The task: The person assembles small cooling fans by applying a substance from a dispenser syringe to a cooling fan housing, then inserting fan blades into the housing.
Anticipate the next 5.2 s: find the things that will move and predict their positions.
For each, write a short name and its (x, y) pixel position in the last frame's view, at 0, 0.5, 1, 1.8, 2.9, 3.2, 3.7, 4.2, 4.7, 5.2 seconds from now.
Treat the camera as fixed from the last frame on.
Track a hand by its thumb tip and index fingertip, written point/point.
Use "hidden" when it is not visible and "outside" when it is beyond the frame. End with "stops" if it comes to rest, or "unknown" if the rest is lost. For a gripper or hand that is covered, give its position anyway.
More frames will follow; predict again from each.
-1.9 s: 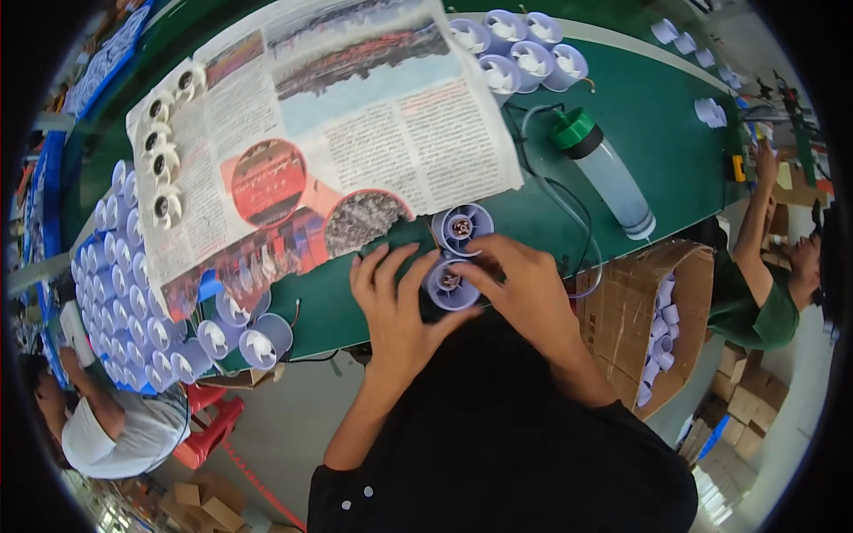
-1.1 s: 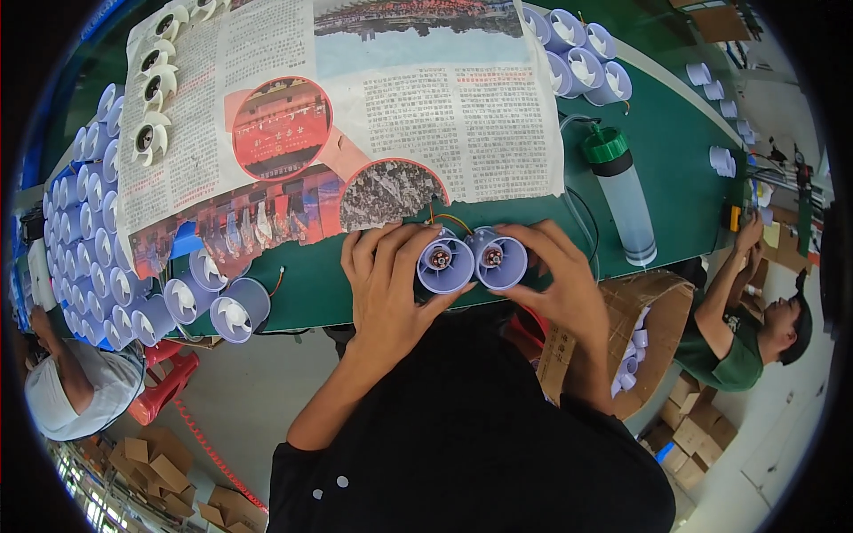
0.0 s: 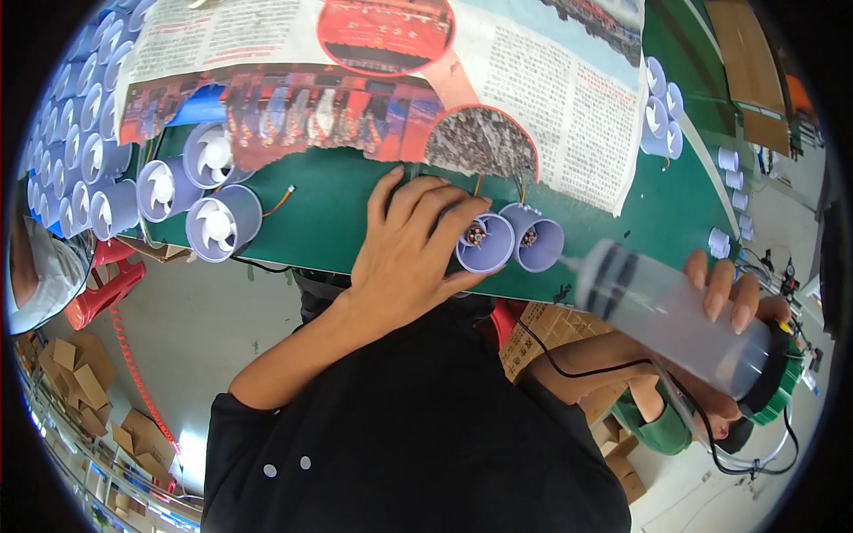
lavender fan housing: (485, 244) (493, 242) (496, 244) (496, 243) (484, 234) (486, 233) (490, 236) (483, 237) (461, 240) (468, 235)
dispenser syringe with green cap: (682, 324) (650, 295) (636, 281) (626, 294) (658, 302) (658, 304) (659, 304) (713, 356) (626, 246) (630, 255)
left hand: (476, 268)/(482, 204) (482, 268)/(488, 204) (480, 273)/(488, 206) (479, 273)/(491, 206) (481, 261)/(530, 238) (480, 260)/(533, 236) (483, 263)/(535, 240) (487, 265)/(520, 220) (449, 267)/(458, 205) (460, 261)/(468, 199)
right hand: (710, 440)/(789, 294) (724, 420)/(774, 236) (716, 399)/(757, 219) (692, 435)/(765, 235) (702, 408)/(756, 277) (705, 410)/(757, 277) (707, 407)/(757, 280) (729, 433)/(771, 355) (608, 221)/(649, 207) (265, 15)/(247, 5)

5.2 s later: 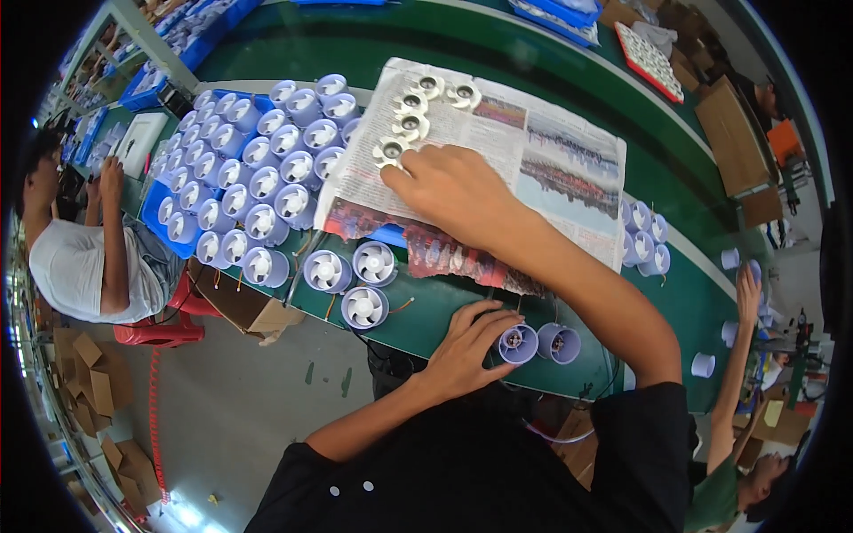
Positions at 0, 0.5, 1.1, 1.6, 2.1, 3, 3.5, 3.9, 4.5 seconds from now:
lavender fan housing: (517, 344) (509, 341) (496, 367) (505, 363) (506, 358) (144, 185) hidden hidden hidden
lavender fan housing: (560, 344) (560, 344) (560, 344) (560, 344) (560, 344) (560, 344) (560, 344) (560, 344) (537, 338)
white fan blade: (392, 152) (449, 189) (496, 365) (501, 362) (499, 357) (146, 182) hidden hidden hidden
left hand: (510, 364)/(518, 319) (510, 361)/(510, 316) (490, 385)/(502, 344) (496, 380)/(513, 337) (505, 377)/(504, 334) (152, 172)/(143, 172) (138, 176)/(134, 160) (508, 379)/(517, 326) (532, 356)/(541, 312)
right hand: (420, 190)/(410, 180) (467, 230)/(458, 223) (515, 363)/(518, 359) (533, 373)/(534, 358) (548, 368)/(560, 374) (544, 375)/(541, 387) (613, 368)/(614, 372) (656, 321)/(654, 321) (476, 178)/(474, 172)

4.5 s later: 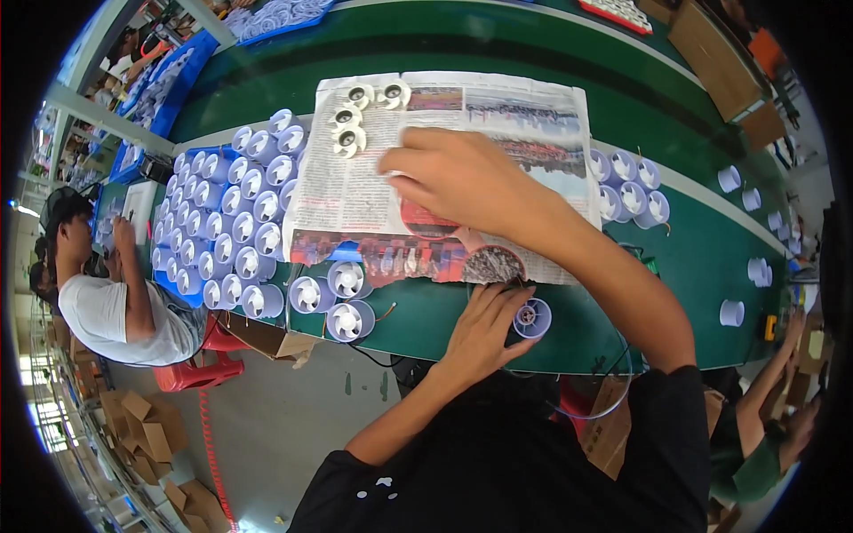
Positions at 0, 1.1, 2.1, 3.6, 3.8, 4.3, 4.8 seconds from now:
lavender fan housing: (530, 317) (528, 322) (519, 319) (164, 236) (167, 239) hidden hidden
white fan blade: (348, 140) (549, 320) (514, 321) (163, 234) (166, 237) hidden hidden
left hand: (532, 336)/(530, 289) (523, 342)/(523, 295) (518, 343)/(523, 305) (170, 235)/(152, 236) (178, 243)/(162, 241) (215, 289)/(222, 284) (446, 326)/(442, 344)
right hand: (410, 175)/(408, 169) (569, 319)/(573, 312) (554, 313)/(563, 340) (573, 295)/(573, 315) (569, 297)/(570, 316) (536, 303)/(544, 317) (689, 307)/(695, 310)

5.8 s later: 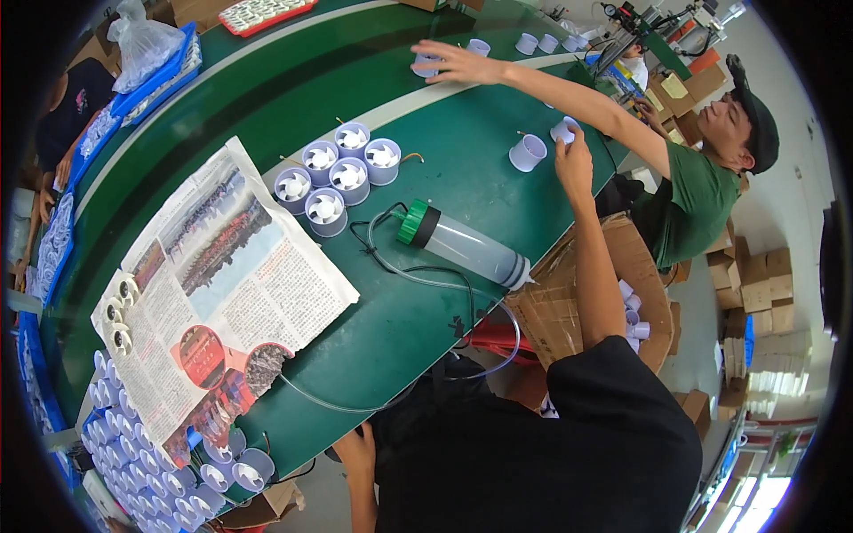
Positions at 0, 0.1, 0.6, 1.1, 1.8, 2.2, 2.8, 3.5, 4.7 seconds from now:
dispenser syringe with green cap: (465, 245) (465, 245) (465, 245) (465, 245) (465, 245) (465, 245) (520, 219) (399, 323) (401, 323)
lavender fan housing: (528, 152) (528, 152) (523, 155) (532, 163) (353, 328) (357, 355) (362, 368) (363, 360) hidden
lavender fan housing: (565, 132) (559, 130) (543, 139) (535, 134) (428, 343) (388, 332) (366, 345) stops
left hand: (362, 420)/(351, 411) (361, 410)/(352, 402) (358, 397)/(355, 383) (368, 428)/(354, 420) (362, 378)/(324, 343) (371, 367)/(335, 336) (384, 378)/(339, 351) (385, 374)/(338, 345) unknown
right hand: (551, 137)/(560, 128) (557, 138)/(568, 126) (535, 139)/(542, 146) (550, 154)/(542, 139) (461, 308)/(446, 302) (413, 306)/(413, 294) (492, 248)/(493, 172) (487, 362)/(342, 236) (505, 362)/(342, 263)

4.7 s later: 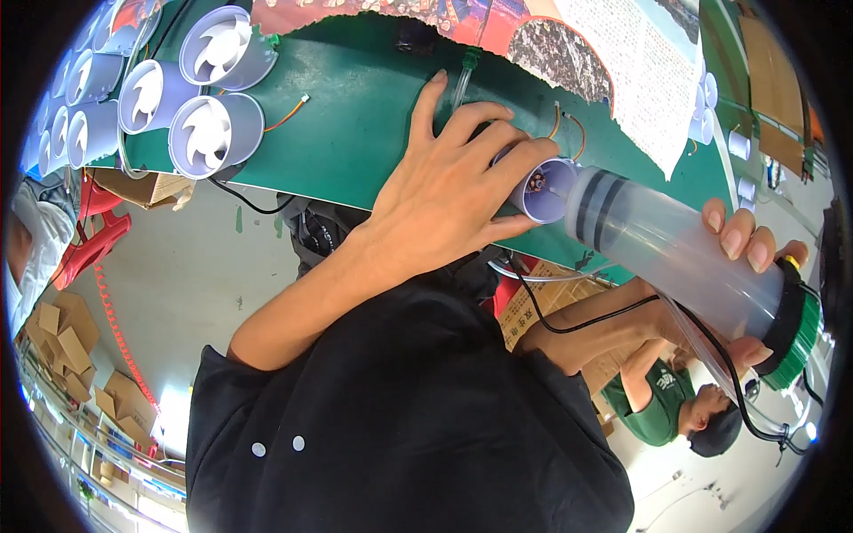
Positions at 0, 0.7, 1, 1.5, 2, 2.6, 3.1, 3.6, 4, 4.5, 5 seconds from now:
dispenser syringe with green cap: (686, 264) (702, 289) (699, 277) (699, 279) (697, 280) (696, 281) (705, 311) (664, 239) (669, 254) (675, 277) (681, 307)
lavender fan housing: hidden (541, 181) (543, 181) (545, 181) (548, 181) (550, 182) (555, 184) (554, 210) (500, 161) (497, 165) (506, 177)
right hand: (738, 408)/(793, 254) (741, 393)/(778, 297) (745, 370)/(772, 275) (745, 385)/(780, 281) (745, 368)/(778, 263) (741, 387)/(783, 275) (734, 414)/(779, 324) (639, 209)/(676, 195) (699, 46)/(707, 8) unknown

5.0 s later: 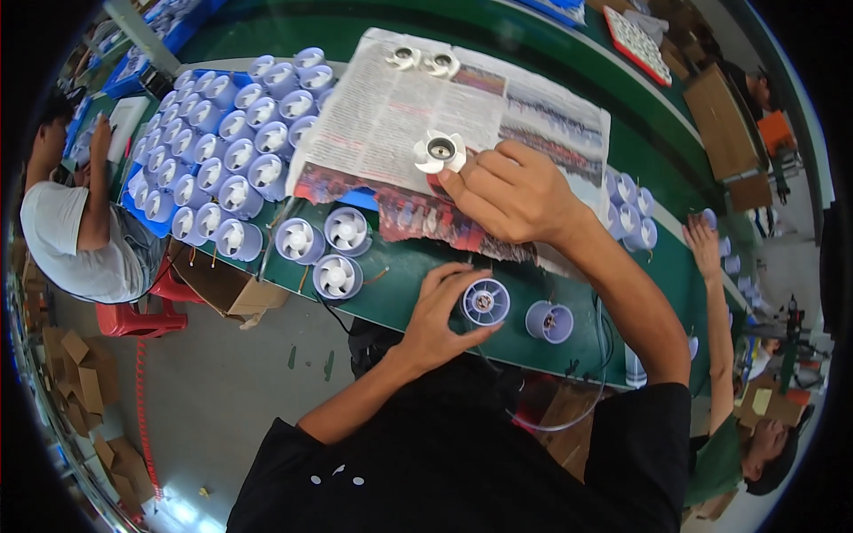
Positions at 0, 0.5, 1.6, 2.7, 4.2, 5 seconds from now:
white fan blade: (440, 152) (473, 318) (410, 279) (396, 279) stops
white fan blade: (441, 63) hidden hidden (603, 269) (513, 285) (491, 282)
lavender fan housing: (485, 302) (473, 318) (410, 280) (397, 279) stops
lavender fan housing: (549, 321) (549, 321) (549, 321) (555, 320) (513, 285) (490, 281)
left hand: (491, 324)/(485, 275) (469, 337)/(469, 285) (427, 293)/(399, 254) (538, 340)/(548, 287) (502, 310)/(514, 278) (434, 331)/(431, 311)
right hand: (465, 189)/(458, 175) (488, 315)/(488, 312) (420, 82)/(414, 69) (612, 290)/(620, 284) (452, 87)/(448, 76) (524, 218)/(525, 207)

